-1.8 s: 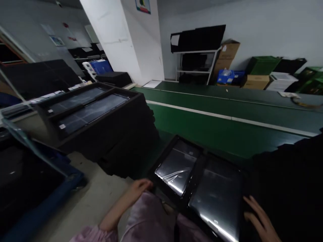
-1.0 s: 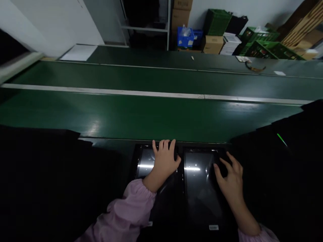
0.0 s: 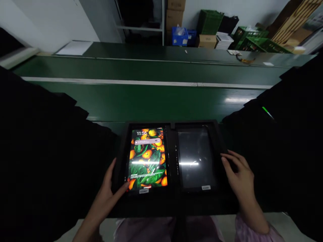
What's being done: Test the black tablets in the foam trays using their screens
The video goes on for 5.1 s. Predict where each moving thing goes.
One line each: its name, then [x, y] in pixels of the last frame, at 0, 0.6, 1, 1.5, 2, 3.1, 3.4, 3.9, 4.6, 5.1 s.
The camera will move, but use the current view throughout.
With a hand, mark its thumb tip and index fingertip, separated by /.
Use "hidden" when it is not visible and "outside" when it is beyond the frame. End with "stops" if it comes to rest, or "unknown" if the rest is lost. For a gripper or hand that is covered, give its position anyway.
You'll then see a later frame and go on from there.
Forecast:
black foam tray with two tablets: [173, 165] [176, 162] [178, 147] [177, 147] [176, 148] [174, 144] [174, 145] [174, 151] stops
left hand: [126, 174]/[113, 157] [131, 156]/[117, 145] [141, 160]/[124, 142] [147, 160]/[126, 141] [140, 167]/[123, 145] [139, 164]/[116, 147] [142, 164]/[116, 148] [126, 140]/[123, 134] [124, 140]/[126, 140] [122, 142]/[124, 140]
right hand: [223, 156]/[219, 154] [211, 173]/[203, 164] [213, 160]/[204, 158] [212, 155]/[203, 149] [206, 164]/[199, 166] [199, 164]/[191, 163] [197, 165]/[190, 164] [206, 137]/[200, 137] [206, 140]/[198, 139] [195, 144]/[188, 142]

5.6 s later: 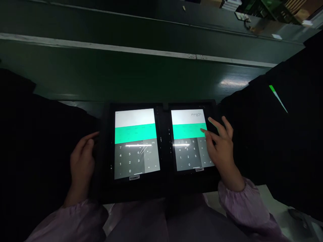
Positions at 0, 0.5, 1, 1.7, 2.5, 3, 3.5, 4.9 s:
left hand: [93, 140]/[99, 135] [106, 113]/[108, 107] [112, 126]/[109, 108] [124, 139]/[105, 104] [112, 124]/[110, 109] [114, 114]/[111, 99] [120, 115]/[112, 96] [126, 121]/[110, 96]
right hand: [204, 133]/[196, 132] [172, 136]/[166, 135] [148, 130]/[147, 133] [140, 139]/[134, 139] [163, 126]/[158, 125] [193, 122]/[188, 119] [199, 123]/[191, 120] [191, 124]/[187, 121]

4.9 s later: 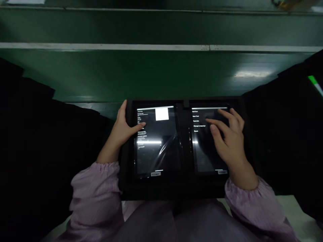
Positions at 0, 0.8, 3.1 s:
black foam tray with two tablets: [185, 146] [185, 147] [189, 181]
left hand: [143, 122]/[128, 98] [137, 114]/[128, 97] [87, 173]/[97, 157]
right hand: [211, 126]/[205, 121] [220, 122]/[210, 120] [278, 163]/[258, 153]

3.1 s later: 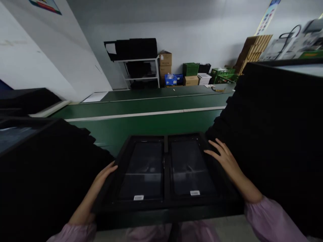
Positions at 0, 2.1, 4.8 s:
black foam tray with two tablets: [18, 134] [166, 168] [170, 161]
left hand: [115, 166]/[116, 164] [118, 167]/[116, 166] [130, 166]/[122, 152]
right hand: [213, 156]/[203, 154] [200, 144]/[203, 141] [185, 164]/[176, 158]

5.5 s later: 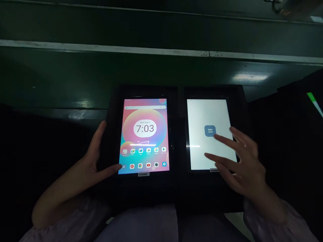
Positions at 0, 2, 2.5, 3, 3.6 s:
right hand: [216, 157]/[206, 155] [205, 143]/[195, 139] [229, 128]/[220, 124] [230, 128]/[218, 124] [153, 125]/[152, 126]

